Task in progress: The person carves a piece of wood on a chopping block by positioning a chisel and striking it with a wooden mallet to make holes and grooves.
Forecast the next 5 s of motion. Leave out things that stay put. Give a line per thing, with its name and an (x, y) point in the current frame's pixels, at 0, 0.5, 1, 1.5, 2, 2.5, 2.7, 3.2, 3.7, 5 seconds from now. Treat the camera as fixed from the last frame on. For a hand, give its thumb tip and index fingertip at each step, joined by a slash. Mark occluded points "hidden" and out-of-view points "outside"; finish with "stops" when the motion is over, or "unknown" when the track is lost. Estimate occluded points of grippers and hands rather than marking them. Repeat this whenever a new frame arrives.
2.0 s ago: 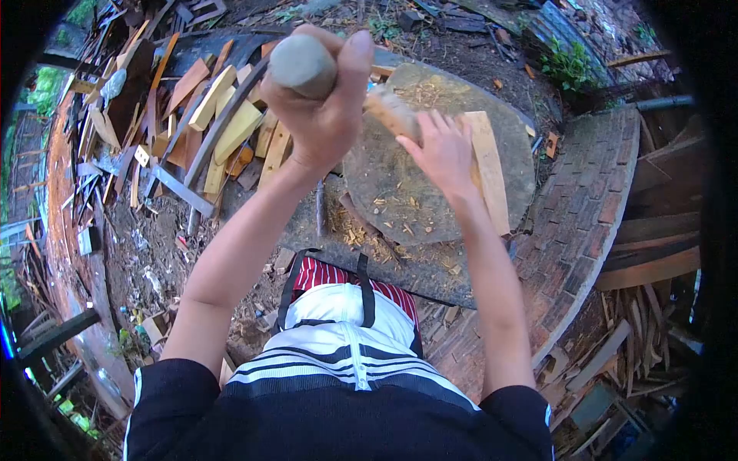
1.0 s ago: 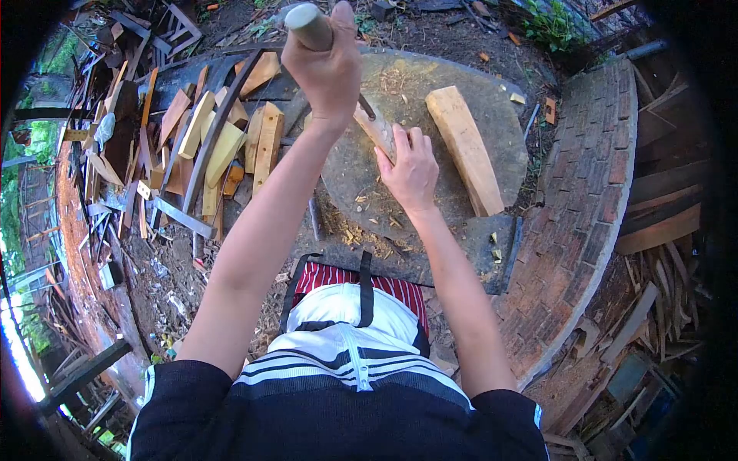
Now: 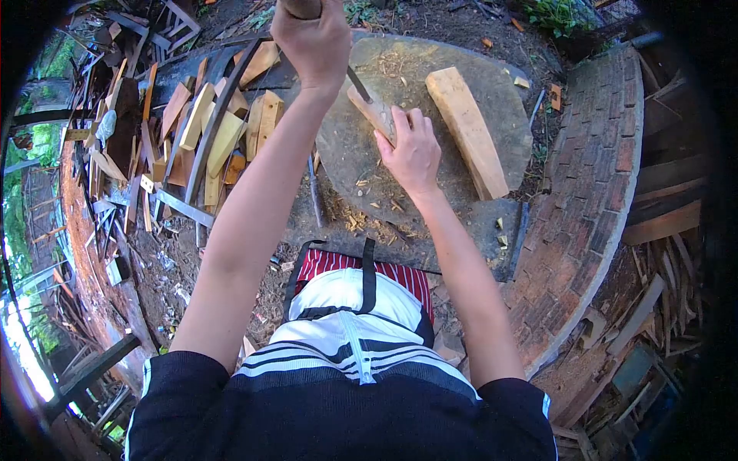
wooden-handled chisel: (321, 35) (324, 31) (325, 33) (334, 35) (371, 28) (312, 45) (327, 38) (343, 38) (346, 38) (365, 36)
small wood piece with holes: (377, 114) (378, 113) (377, 113) (379, 116) (377, 115) (377, 118) (377, 117) (378, 116) (377, 115) (382, 131)
left hand: outside/(324, 0) outside outside outside outside/(394, 13) outside/(319, 17) outside/(336, 11) outside/(362, 12) outside/(361, 15) (401, 12)/(388, 23)
right hand: (379, 133)/(394, 109) (379, 134)/(393, 111) (378, 135)/(394, 110) (377, 134)/(392, 109) (378, 135)/(393, 110) (378, 135)/(393, 111) (380, 133)/(394, 109) (380, 133)/(393, 109) (379, 134)/(393, 110) (469, 158)/(499, 136)

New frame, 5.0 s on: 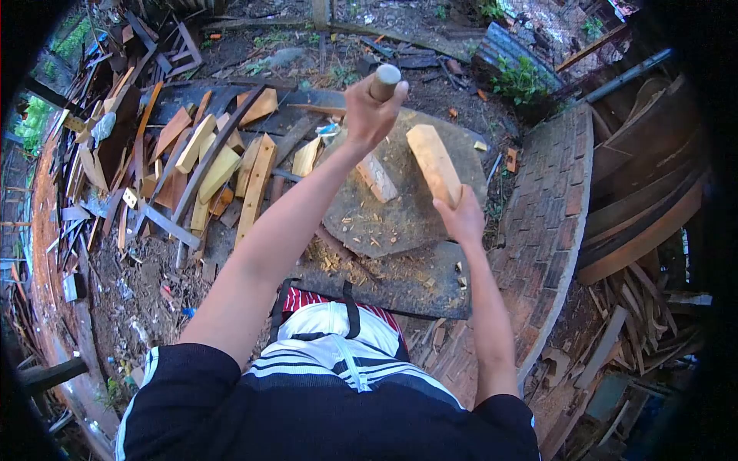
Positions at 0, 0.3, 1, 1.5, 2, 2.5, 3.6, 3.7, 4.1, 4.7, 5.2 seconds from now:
wooden-handled chisel: (377, 98) (380, 97) (379, 102) (379, 98) (373, 89) (310, 110) (288, 120) (289, 121) (295, 120) (301, 114) (351, 98)
small wood piece with holes: (374, 174) (374, 174) (374, 174) (374, 174) (366, 163) (365, 164) (364, 160) (363, 160) (364, 160) (370, 159) (366, 165)
long wooden block mallet: (438, 171) (506, 52) (456, 100) (433, 170) stops
left hand: (405, 84)/(394, 91) (404, 86)/(396, 89) (403, 88)/(394, 91) (407, 89)/(395, 101) (397, 64)/(387, 78) (301, 70)/(300, 78) (307, 81)/(300, 100) (309, 81)/(300, 101) (317, 80)/(309, 95) (320, 76)/(311, 93) (367, 60)/(360, 80)
right hand: (436, 203)/(461, 186) (460, 100)/(522, 41) (445, 147)/(472, 107) (373, 184)/(398, 155) (363, 183)/(379, 159) (363, 184)/(378, 159) (361, 179)/(358, 151) (363, 179)/(363, 149) (362, 179)/(372, 151) (368, 182)/(383, 150) (370, 186)/(376, 154)

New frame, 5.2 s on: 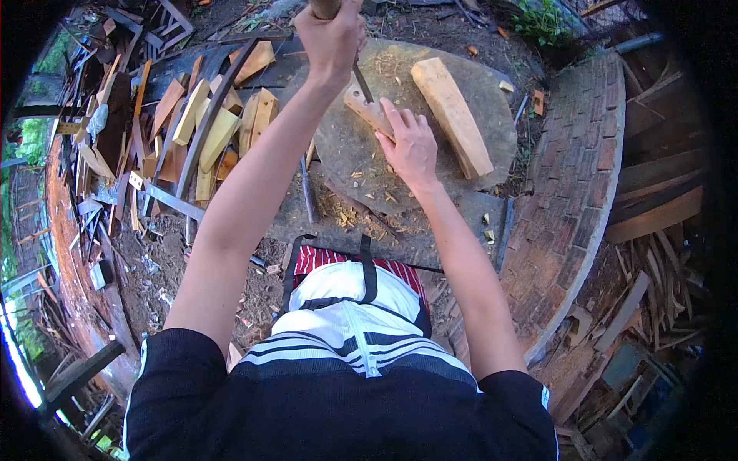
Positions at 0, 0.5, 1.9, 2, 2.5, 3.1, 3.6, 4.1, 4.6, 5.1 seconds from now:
wooden-handled chisel: (340, 37) (356, 36) (340, 36) (338, 36) (344, 39) (349, 35) (355, 32) (359, 33) (359, 36) (371, 34)
small wood piece with holes: (372, 113) (373, 111) (370, 97) (371, 97) (371, 98) (379, 101) (379, 101) (379, 101) (379, 101) (370, 100)
long wooden block mallet: (453, 115) (453, 115) (453, 115) (453, 115) (453, 115) (453, 115) outside (426, 8) (464, 112) (464, 112)
left hand: outside/(350, 16) (381, 5)/(372, 23) outside/(350, 7) outside/(347, 6) outside/(353, 10) (371, 6)/(362, 22) (385, 13)/(373, 24) (387, 16)/(380, 23) (389, 12)/(375, 27) outside/(393, 2)
right hand: (381, 134)/(384, 99) (385, 131)/(383, 96) (386, 110)/(368, 84) (386, 110)/(368, 83) (386, 111)/(368, 84) (444, 139)/(475, 106) outside (420, 52)/outside (409, 120)/(424, 79) (372, 113)/(375, 84)

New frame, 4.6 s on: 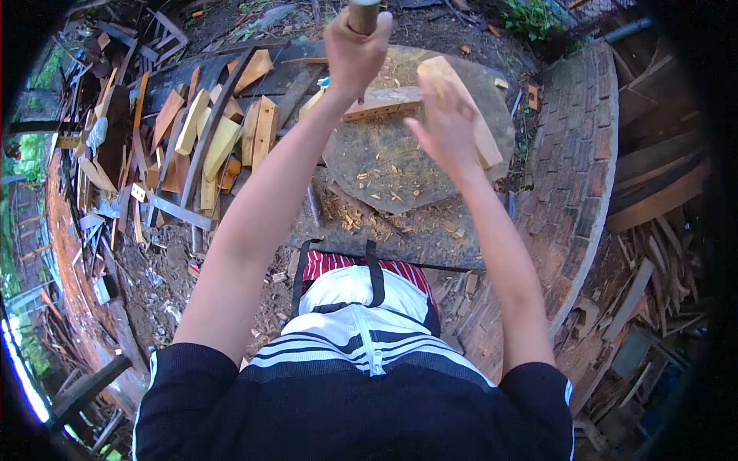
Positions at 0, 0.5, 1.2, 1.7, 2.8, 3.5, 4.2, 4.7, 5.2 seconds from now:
wooden-handled chisel: (360, 40) (370, 38) (384, 71) (324, 47) (362, 45) (369, 49) (370, 39) (386, 38) (394, 40)
small wood piece with holes: (382, 104) (372, 102) (375, 104) (373, 108) (365, 97) stops
long wooden block mallet: (465, 111) (465, 111) (465, 111) (465, 111) (465, 111) (465, 111) (465, 111) (469, 62) outside
left hand: (387, 16)/(374, 31) outside/(389, 6) (429, 64)/(408, 62) (355, 12)/(336, 22) outside/(362, 11) (386, 3)/(375, 18) (392, 20)/(384, 23) (416, 34)/(404, 40) (419, 42)/(412, 43)
right hand: (411, 120)/(423, 79) (373, 116)/(375, 87) (373, 120)/(377, 90) (388, 114)/(373, 91) (376, 122)/(383, 94) (376, 121)/(383, 93) (380, 124)/(386, 93) (474, 97)/(492, 74) unknown

